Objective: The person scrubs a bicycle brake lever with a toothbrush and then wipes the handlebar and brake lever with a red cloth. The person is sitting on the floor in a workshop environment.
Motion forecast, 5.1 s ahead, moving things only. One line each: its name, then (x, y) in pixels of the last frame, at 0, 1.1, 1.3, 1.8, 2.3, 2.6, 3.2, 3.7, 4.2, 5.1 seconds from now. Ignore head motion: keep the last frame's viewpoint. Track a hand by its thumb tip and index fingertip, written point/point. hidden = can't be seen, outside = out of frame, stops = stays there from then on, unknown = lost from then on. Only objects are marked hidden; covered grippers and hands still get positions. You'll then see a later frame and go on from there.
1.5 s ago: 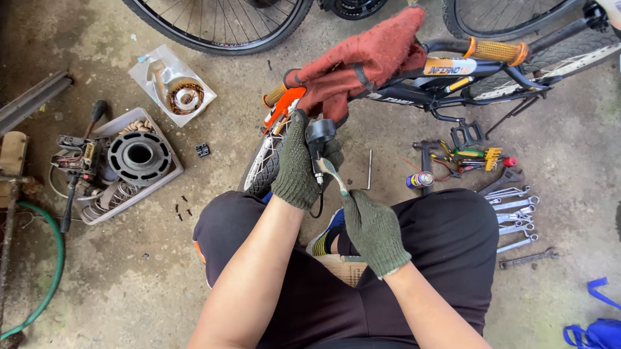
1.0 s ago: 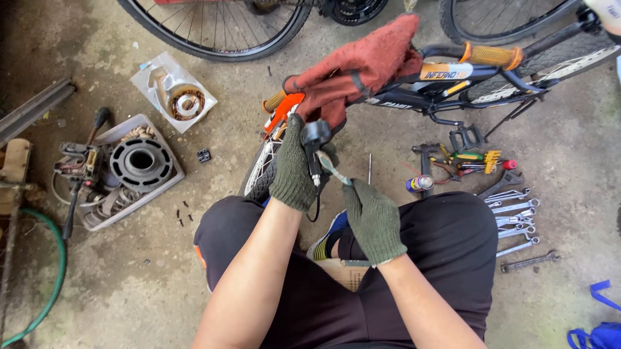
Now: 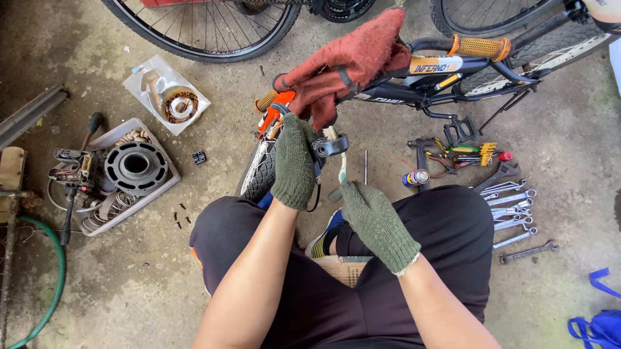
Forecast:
white and teal toothbrush: (343, 165) (353, 170) (351, 172) (347, 172) (338, 182) (343, 171) (373, 163) (344, 171) (349, 174) (346, 170)
black brake lever: (320, 149) (333, 157) (328, 152) (327, 155) (322, 155) (327, 156) (316, 153) (333, 175) (334, 185) (333, 183)
left hand: (279, 114)/(306, 137) (295, 112)/(315, 127) (295, 113)/(315, 127) (295, 113)/(314, 122) (296, 112)/(315, 118) (298, 112)/(317, 116) (296, 107)/(315, 107) (337, 151)/(353, 127) (335, 146)/(356, 135) (331, 149)/(348, 157)
right hand: (345, 205)/(335, 194) (350, 206)/(346, 197) (350, 201)/(337, 212) (343, 203)/(332, 212) (331, 233)/(327, 211) (336, 205)/(324, 213) (376, 202)/(372, 188) (354, 202)/(353, 202) (352, 210)/(350, 207) (350, 210)/(349, 207)

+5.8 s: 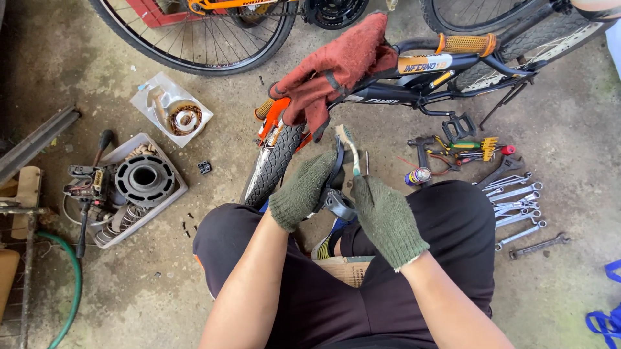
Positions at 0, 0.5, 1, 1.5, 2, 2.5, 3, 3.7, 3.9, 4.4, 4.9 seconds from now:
white and teal toothbrush: (354, 155) (366, 151) (366, 160) (425, 177) (452, 161) (396, 158) (369, 166) (366, 171) (382, 154) (392, 148) (366, 171)
black brake lever: (332, 189) (334, 185) (341, 181) (364, 174) (366, 176) (360, 157) (356, 155) stops
left hand: (328, 163)/(341, 173) (333, 152)/(344, 167) (336, 166)/(345, 148) (338, 169)/(350, 169) (370, 194)/(374, 188) (362, 175)/(357, 174) (353, 173)/(339, 149) (351, 170)/(343, 157) (351, 163)/(336, 169) (350, 163)/(340, 171) (353, 171)/(332, 176)
right hand: (358, 195)/(356, 188) (370, 180)/(369, 187) (340, 209)/(350, 188) (363, 198)/(375, 176) (397, 194)/(390, 170) (400, 187)/(401, 171) (382, 192)/(386, 186) (379, 195)/(380, 191) (388, 181)/(388, 178) (370, 190)/(378, 187) (369, 193)/(382, 190)

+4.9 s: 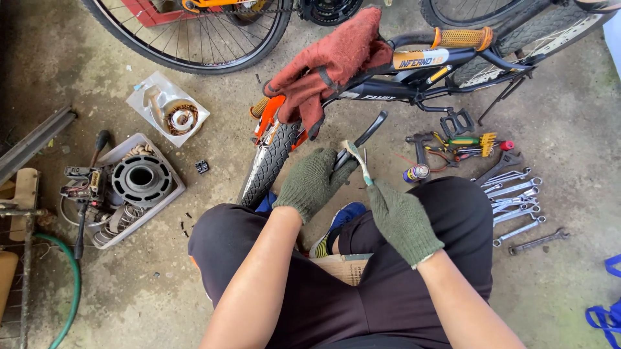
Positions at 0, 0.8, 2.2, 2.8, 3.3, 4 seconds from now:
white and teal toothbrush: (363, 167) (364, 167) (365, 157) (357, 173) (351, 165) (417, 112)
black brake lever: (348, 153) (351, 154) (346, 135) (350, 142) (330, 133) (347, 150)
left hand: (350, 168)/(328, 173) (352, 165)/(330, 173) (339, 149)/(346, 144) (352, 159)/(354, 151) (337, 152)/(337, 140) (357, 164)/(354, 180)
right hand: (366, 189)/(380, 186) (369, 192)/(377, 186) (364, 187)/(363, 185) (357, 205)/(355, 193) (354, 194)/(352, 186) (385, 147)/(377, 156)

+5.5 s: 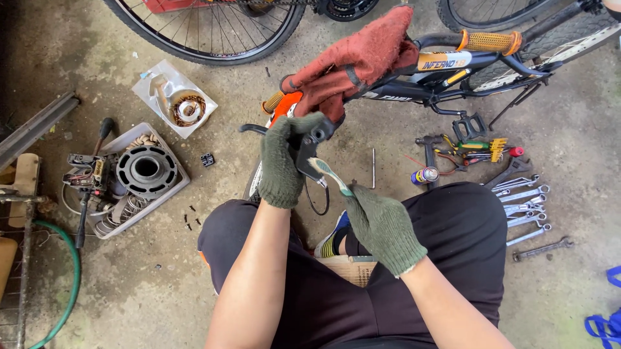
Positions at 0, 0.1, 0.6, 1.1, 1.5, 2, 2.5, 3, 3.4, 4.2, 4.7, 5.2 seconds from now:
white and teal toothbrush: hidden (336, 176) (338, 162) (336, 165) (345, 166) (329, 173) (324, 191) (350, 165) (373, 156) (362, 159) (375, 154) (381, 137)
black brake lever: (308, 151) (314, 159) (319, 160) (318, 161) (323, 161) (306, 150) (308, 153) (316, 163) (315, 164) (315, 162) (323, 161) (331, 160)
left hand: (282, 122)/(308, 120) (293, 127)/(320, 127) (295, 126)/(325, 123) (301, 122)/(323, 123) (301, 129)/(330, 127) (288, 125)/(306, 124) (308, 125)/(314, 120) (296, 130)/(318, 133) (302, 130)/(314, 124) (291, 131)/(319, 133) (307, 124)/(331, 128) (322, 127)/(343, 133)
right hand: (349, 203)/(350, 189) (345, 200)/(346, 187) (346, 195)/(349, 188) (347, 201)/(351, 197) (352, 203)/(349, 192) (348, 213)/(347, 203) (344, 220)/(343, 209) (350, 196)/(356, 195) (361, 188)/(361, 192) (350, 188)/(347, 198) (364, 177)/(363, 174) (365, 164)/(364, 162)

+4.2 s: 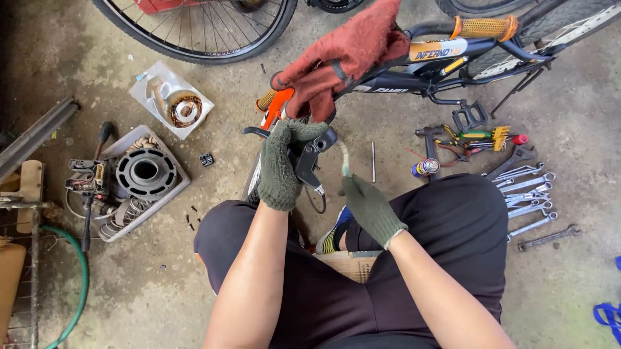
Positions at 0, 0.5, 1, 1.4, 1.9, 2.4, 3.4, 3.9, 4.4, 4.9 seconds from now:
white and teal toothbrush: (345, 158) (367, 150) (373, 132) (377, 136) (361, 140) stops
black brake lever: (308, 160) (316, 158) (323, 157) (325, 155) (333, 154) (336, 159) (335, 166) (334, 165) (332, 163) (328, 160)
red cloth: (338, 61) (338, 61) (338, 61) (338, 61) (338, 61) (338, 61) (338, 61) (317, 61) (313, 66) (459, 55)
left hand: (282, 129)/(310, 130) (298, 121)/(323, 125) (314, 124)/(335, 130) (318, 125)/(336, 134) (329, 125)/(344, 133) (332, 125)/(335, 140) (335, 133)/(344, 148) (334, 133)/(340, 147) (330, 132)/(340, 136) (325, 127)/(341, 139)
right hand: (346, 184)/(343, 194) (362, 173)/(361, 169) (362, 159)/(361, 157) (375, 158)/(374, 159) (362, 179)/(367, 172) (337, 184)/(346, 177) (386, 90)/(398, 68) (331, 46)/(332, 22) (329, 52)/(326, 39) (557, 26)/(539, 3)

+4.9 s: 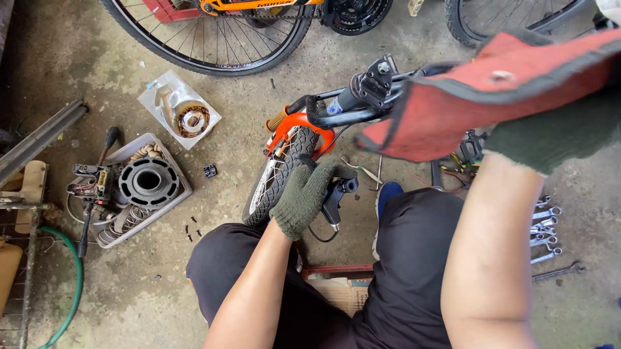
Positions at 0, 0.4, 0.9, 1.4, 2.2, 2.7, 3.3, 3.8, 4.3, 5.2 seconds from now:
black brake lever: (333, 198) (330, 192) (325, 170) (332, 175) (330, 173) (330, 174) (331, 175) (331, 176) (319, 191) (254, 181)
red cloth: (475, 97) (413, 89) (395, 113) (411, 108) (374, 129) (376, 132) (324, 177) (365, 187) (330, 171) (325, 165)
left hand: (331, 165)/(347, 175) (324, 157)/(343, 169) (316, 136)/(333, 147) (323, 123)/(337, 134) (323, 137)/(330, 140) (315, 135)/(329, 146) (321, 141)/(337, 131) (312, 142)/(330, 157) (313, 173)/(312, 148) (222, 152)/(240, 144)
right hand: (581, 81)/(564, 55) (457, 61)/(456, 52) (387, 104)/(403, 75) (426, 81)/(452, 62) (381, 128)/(380, 99) (382, 126)/(382, 104) (334, 183)/(329, 163) (375, 167)/(365, 156) (324, 177)/(329, 136) (327, 151)/(322, 129)

